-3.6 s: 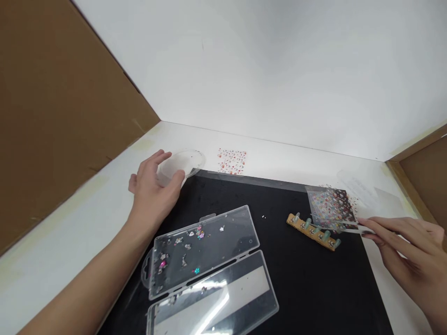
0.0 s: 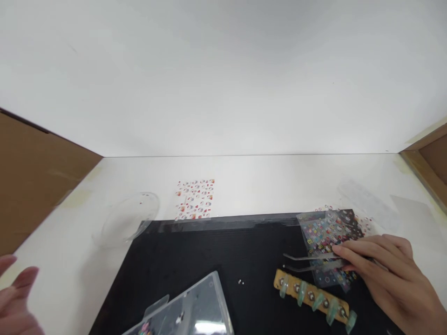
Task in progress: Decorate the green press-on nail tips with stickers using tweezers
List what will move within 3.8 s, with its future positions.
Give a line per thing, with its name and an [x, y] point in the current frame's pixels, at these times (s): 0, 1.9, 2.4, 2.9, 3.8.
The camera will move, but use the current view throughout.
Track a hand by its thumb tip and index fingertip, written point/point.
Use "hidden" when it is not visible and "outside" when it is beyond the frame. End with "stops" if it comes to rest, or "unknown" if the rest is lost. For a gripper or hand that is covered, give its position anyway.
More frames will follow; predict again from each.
curved metal tweezers: [331, 262] [374, 291] [375, 290] [346, 297] [288, 310]
right hand: [356, 263]/[330, 249] [399, 281]/[376, 263] [398, 280]/[370, 266] unknown

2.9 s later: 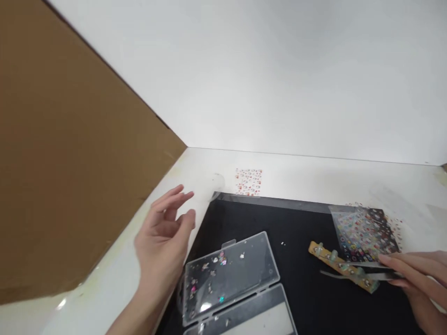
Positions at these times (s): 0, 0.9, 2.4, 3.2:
curved metal tweezers: [367, 257] [322, 252] [318, 249] [404, 248]
left hand: [202, 208]/[188, 193] [185, 194]/[187, 178] [188, 194]/[184, 177] [194, 191]/[184, 176]

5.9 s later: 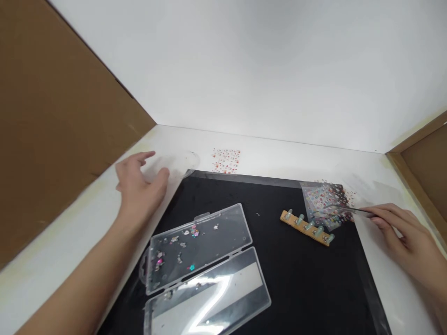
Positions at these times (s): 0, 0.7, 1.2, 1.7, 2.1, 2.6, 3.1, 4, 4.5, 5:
curved metal tweezers: [363, 212] [287, 223] [296, 218] [309, 219] [362, 236] [376, 249] [313, 227] [299, 210] [293, 210] [294, 212]
right hand: [373, 220]/[361, 212] [313, 228]/[298, 217] [315, 226]/[298, 215] [328, 227]/[316, 217] [379, 250]/[368, 238] [390, 264]/[380, 250] [336, 234]/[320, 225] [315, 215]/[304, 207] [307, 215]/[298, 207] [310, 216]/[298, 209]

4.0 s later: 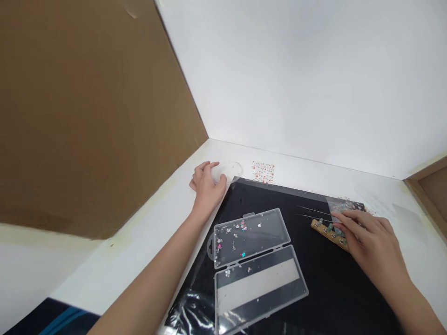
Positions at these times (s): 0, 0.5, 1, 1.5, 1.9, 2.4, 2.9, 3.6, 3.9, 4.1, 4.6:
curved metal tweezers: [329, 217] [323, 216] [323, 219] [323, 218] [324, 219] [325, 216] [323, 216] [393, 262] [414, 271] [415, 270] [415, 274]
right hand: [342, 222]/[333, 214] [336, 221]/[328, 214] [337, 223]/[326, 216] [337, 222]/[328, 216] [337, 223]/[327, 216] [339, 223]/[328, 214] [336, 220]/[326, 214] [411, 272]/[413, 261] [429, 278]/[433, 265] [435, 280]/[437, 268] [437, 284]/[435, 272]

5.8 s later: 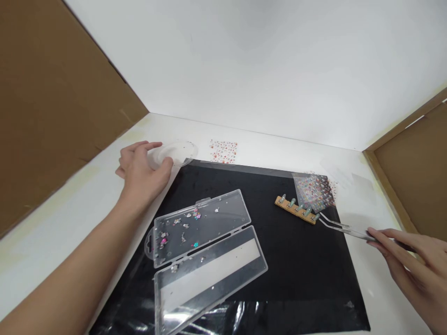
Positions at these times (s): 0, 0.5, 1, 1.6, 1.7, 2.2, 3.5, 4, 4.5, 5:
curved metal tweezers: [362, 234] [363, 234] [363, 232] [363, 233] [363, 232] [363, 234] hidden [361, 221] [367, 220] hidden
left hand: [172, 156]/[162, 142] [172, 156]/[162, 143] [171, 156]/[162, 143] [173, 158]/[162, 143] [173, 158]/[161, 142] [172, 159]/[161, 143] [168, 162]/[162, 145] [170, 160]/[162, 144] [169, 160]/[163, 145] [143, 152]/[148, 138]

